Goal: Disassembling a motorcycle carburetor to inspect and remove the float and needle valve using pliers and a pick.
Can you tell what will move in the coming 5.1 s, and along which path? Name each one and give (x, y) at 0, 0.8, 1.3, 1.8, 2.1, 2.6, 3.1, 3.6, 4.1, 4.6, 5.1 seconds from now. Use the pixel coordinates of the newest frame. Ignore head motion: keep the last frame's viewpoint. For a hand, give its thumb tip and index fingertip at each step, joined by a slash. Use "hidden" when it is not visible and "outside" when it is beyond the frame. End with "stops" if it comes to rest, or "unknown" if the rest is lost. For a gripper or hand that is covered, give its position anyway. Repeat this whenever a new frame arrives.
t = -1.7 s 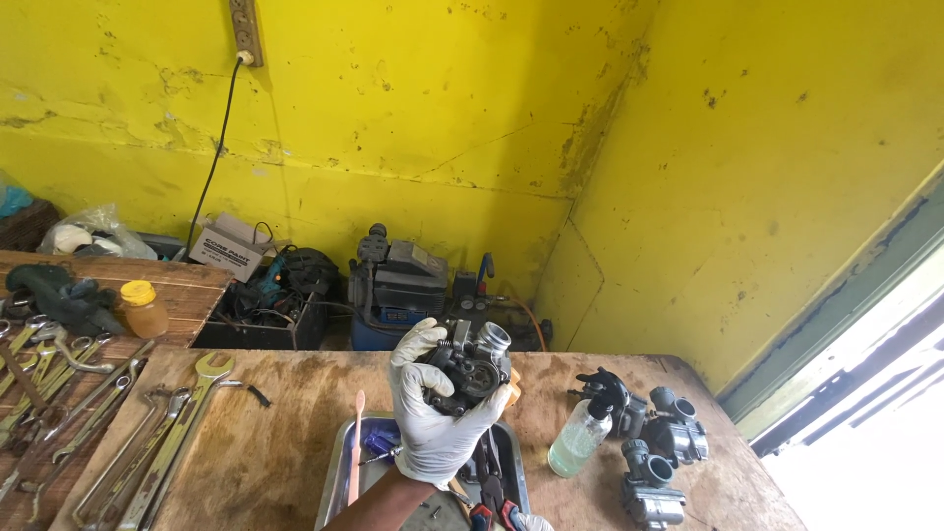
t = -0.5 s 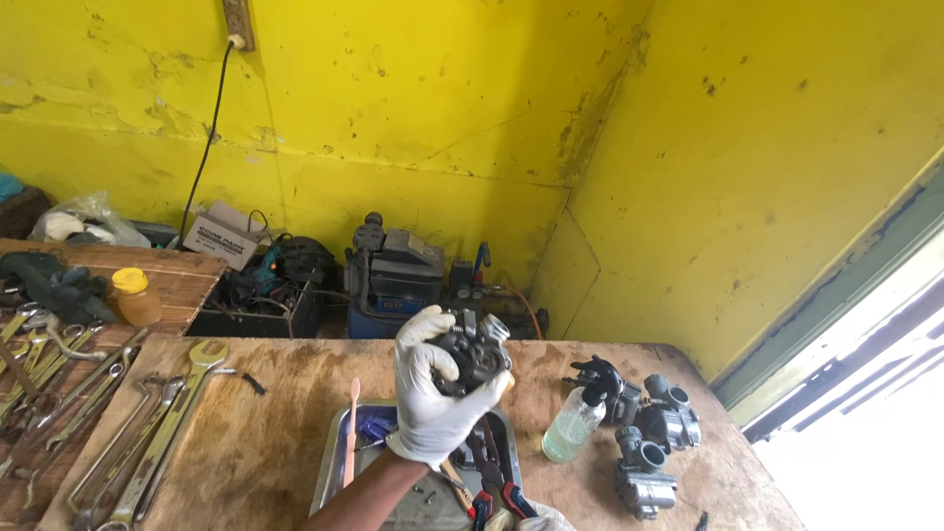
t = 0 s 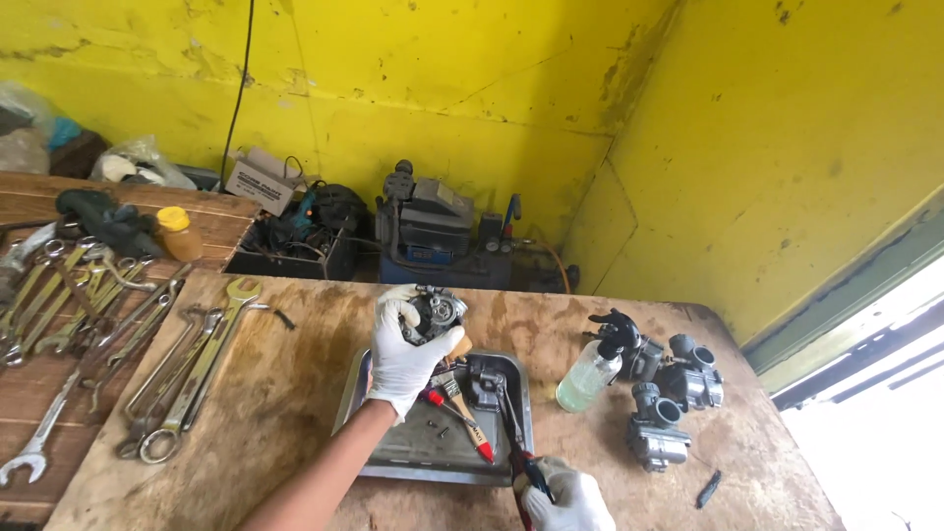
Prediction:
dark metal carburetor body with float: (435, 317) (426, 375) (418, 378) (437, 386) (438, 387) (437, 389) (437, 389) (434, 388) (439, 406) (444, 407) (426, 398)
red and dark blue pliers: (524, 465) (484, 461) (481, 437) (490, 427) (487, 435) (476, 438) (475, 442) (466, 433) (458, 438) (492, 455) (497, 446)
left hand: (452, 334)/(414, 323) (441, 385)/(406, 383) (435, 389)/(396, 385) (456, 408)/(427, 378) (449, 404)/(422, 398) (442, 413)/(427, 395) (440, 403)/(427, 393) (438, 401)/(428, 393) (428, 404)/(435, 383) (448, 423)/(450, 388) (448, 408)/(416, 391)
right hand: (531, 491)/(515, 494) (520, 499)/(489, 448) (500, 456)/(500, 423) (515, 421)/(501, 420) (511, 429)/(492, 428) (496, 436)/(480, 433) (494, 442)/(477, 437) (481, 431)/(463, 430) (476, 436)/(457, 436) (506, 452)/(484, 446) (532, 456)/(514, 445)

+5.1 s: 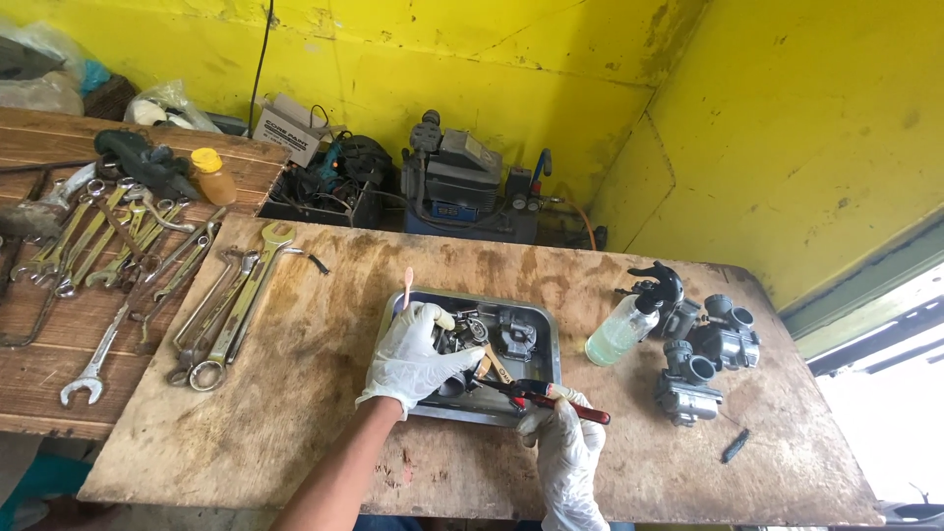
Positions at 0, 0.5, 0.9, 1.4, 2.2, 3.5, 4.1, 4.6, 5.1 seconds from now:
dark metal carburetor body with float: (459, 342) (450, 337) (442, 330) (436, 328) (444, 342) stops
red and dark blue pliers: (528, 391) (529, 393) (503, 374) (513, 367) (529, 375) (520, 332) (511, 335) stops
left hand: (481, 352)/(449, 335) (466, 354)/(447, 326) (452, 335)/(441, 320) (434, 318)/(423, 313) (449, 326)/(430, 326) (457, 335)/(433, 330) (457, 337)/(430, 328) (458, 338)/(432, 329) (456, 330)/(428, 310)
right hand: (563, 402)/(545, 391) (556, 399)/(539, 388) (526, 373)/(506, 372) (543, 364)/(519, 359) (560, 378)/(540, 371) (561, 326)/(537, 326) (544, 320)/(532, 330) (543, 317)/(527, 328) (534, 313)/(525, 323)

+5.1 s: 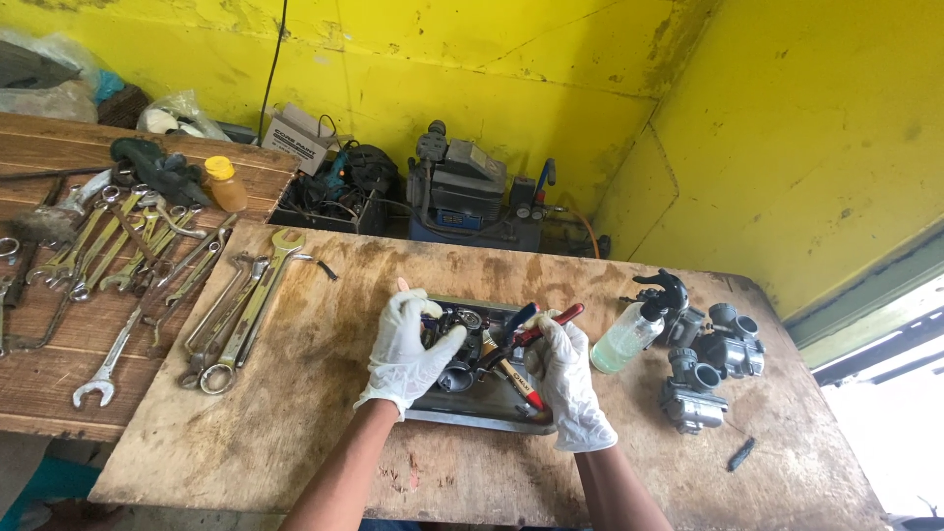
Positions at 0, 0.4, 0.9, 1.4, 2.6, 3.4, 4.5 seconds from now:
red and dark blue pliers: (513, 339) (520, 337) (510, 346) (502, 340) (494, 307) (474, 307) (460, 312)
left hand: (463, 335)/(435, 315) (496, 367)/(480, 316) (499, 363)/(489, 352) (475, 371)/(462, 341) (465, 350)/(460, 313) (471, 343)/(467, 315) (464, 329)/(464, 310)
right hand: (540, 318)/(531, 328) (541, 323)/(532, 332) (531, 331)/(517, 337) (543, 321)/(529, 325) (483, 313)/(487, 305) (456, 323)/(460, 305) (448, 332)/(442, 314)

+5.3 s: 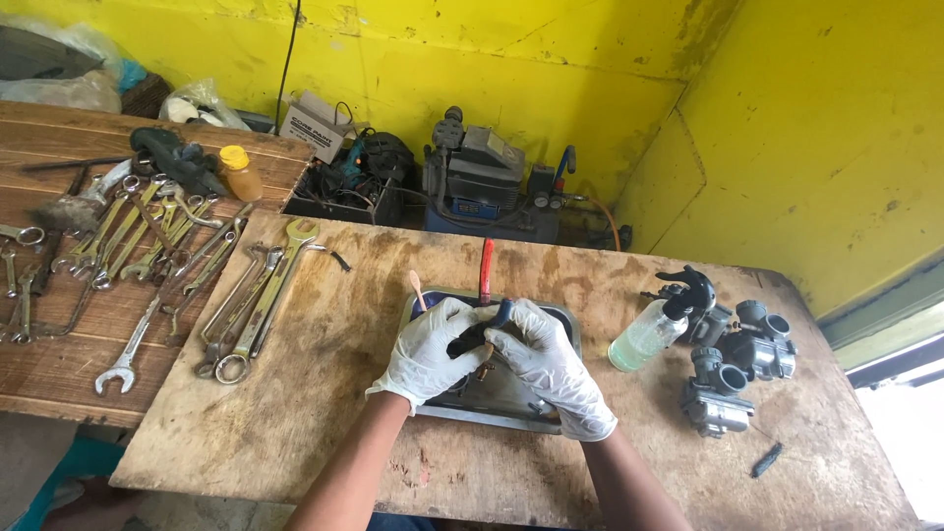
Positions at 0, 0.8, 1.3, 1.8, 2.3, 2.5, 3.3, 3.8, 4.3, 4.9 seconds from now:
red and dark blue pliers: (488, 314) (521, 325) (514, 322) (500, 322) (499, 327) (504, 326) (495, 322) (492, 328) (499, 333) (500, 340)
left hand: (488, 352)/(491, 315) (483, 339)/(496, 313) (488, 344)/(499, 320) (494, 355)/(486, 326) (503, 347)/(500, 314) (500, 344)/(492, 315) (487, 343)/(471, 303) (492, 338)/(476, 323) (504, 359)/(473, 346) (503, 357)/(482, 346)
right hand: (486, 333)/(486, 312) (503, 332)/(512, 307) (496, 332)/(505, 311) (498, 343)/(493, 314) (510, 354)/(502, 318) (503, 350)/(505, 316) (492, 348)/(495, 315) (496, 355)/(493, 321) (490, 355)/(497, 327) (494, 360)/(498, 336)

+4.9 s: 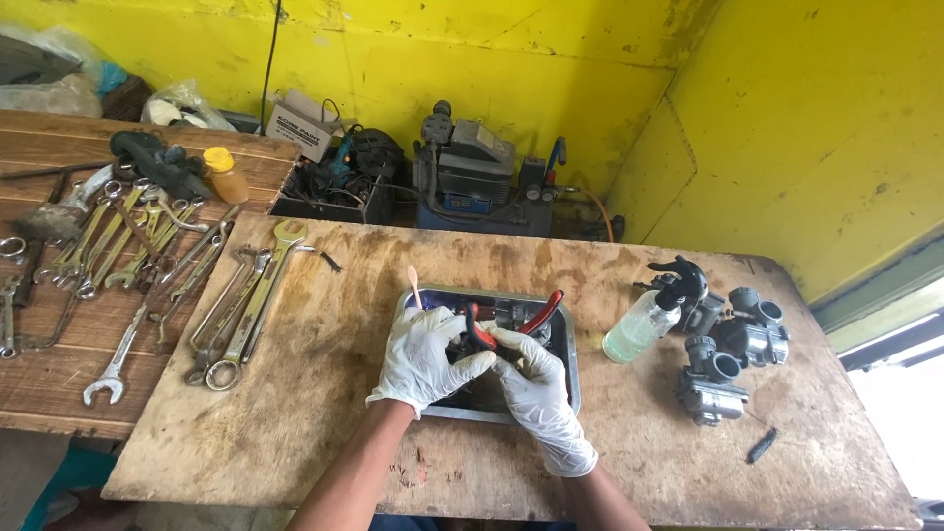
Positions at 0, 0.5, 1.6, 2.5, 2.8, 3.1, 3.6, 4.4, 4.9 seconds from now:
red and dark blue pliers: (494, 336) (515, 334) (514, 343) (504, 349) (503, 347) (507, 347) (500, 346) stops
left hand: (496, 354)/(476, 343) (491, 367)/(497, 325) (505, 366)/(492, 325) (494, 356)/(488, 352) (496, 357)/(490, 351) (500, 359)/(497, 351) (491, 354)/(495, 342) stops
right hand: (489, 357)/(492, 332) (509, 352)/(520, 327) (506, 370)/(514, 340) (522, 374)/(505, 352) (529, 378)/(509, 347) (505, 385)/(523, 320) (527, 376)/(541, 365) (536, 371)/(540, 373) (604, 389)/(612, 394)

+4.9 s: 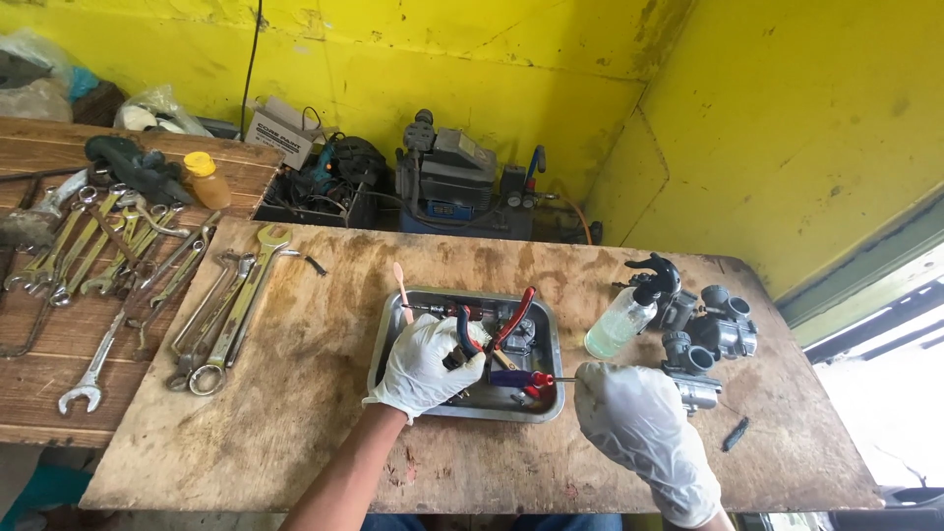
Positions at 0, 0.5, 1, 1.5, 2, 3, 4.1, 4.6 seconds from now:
dark metal carburetor body with float: (454, 358) (452, 362) (456, 363) (454, 363) (454, 367) (460, 378) stops
red and dark blue pliers: (484, 345) (483, 349) (486, 350) (490, 353) (489, 351) (500, 373) stops
purple-handled screwdriver: (528, 379) (515, 384) (572, 333) (536, 346) (513, 356) (582, 335) (511, 394) (596, 393)
left hand: (478, 349)/(481, 342) (475, 351)/(478, 347) (478, 355)/(478, 351) (480, 358)/(479, 356) (480, 365)/(476, 358) (488, 383)/(492, 367) (502, 384)/(501, 372) (497, 384)/(484, 368)
right hand: (586, 384)/(593, 389) (559, 401)/(525, 360) (582, 359)/(579, 360) (549, 386)/(540, 368) (523, 395)/(522, 376) (556, 352)/(555, 351) (519, 438)/(511, 418) (571, 436)/(565, 412)

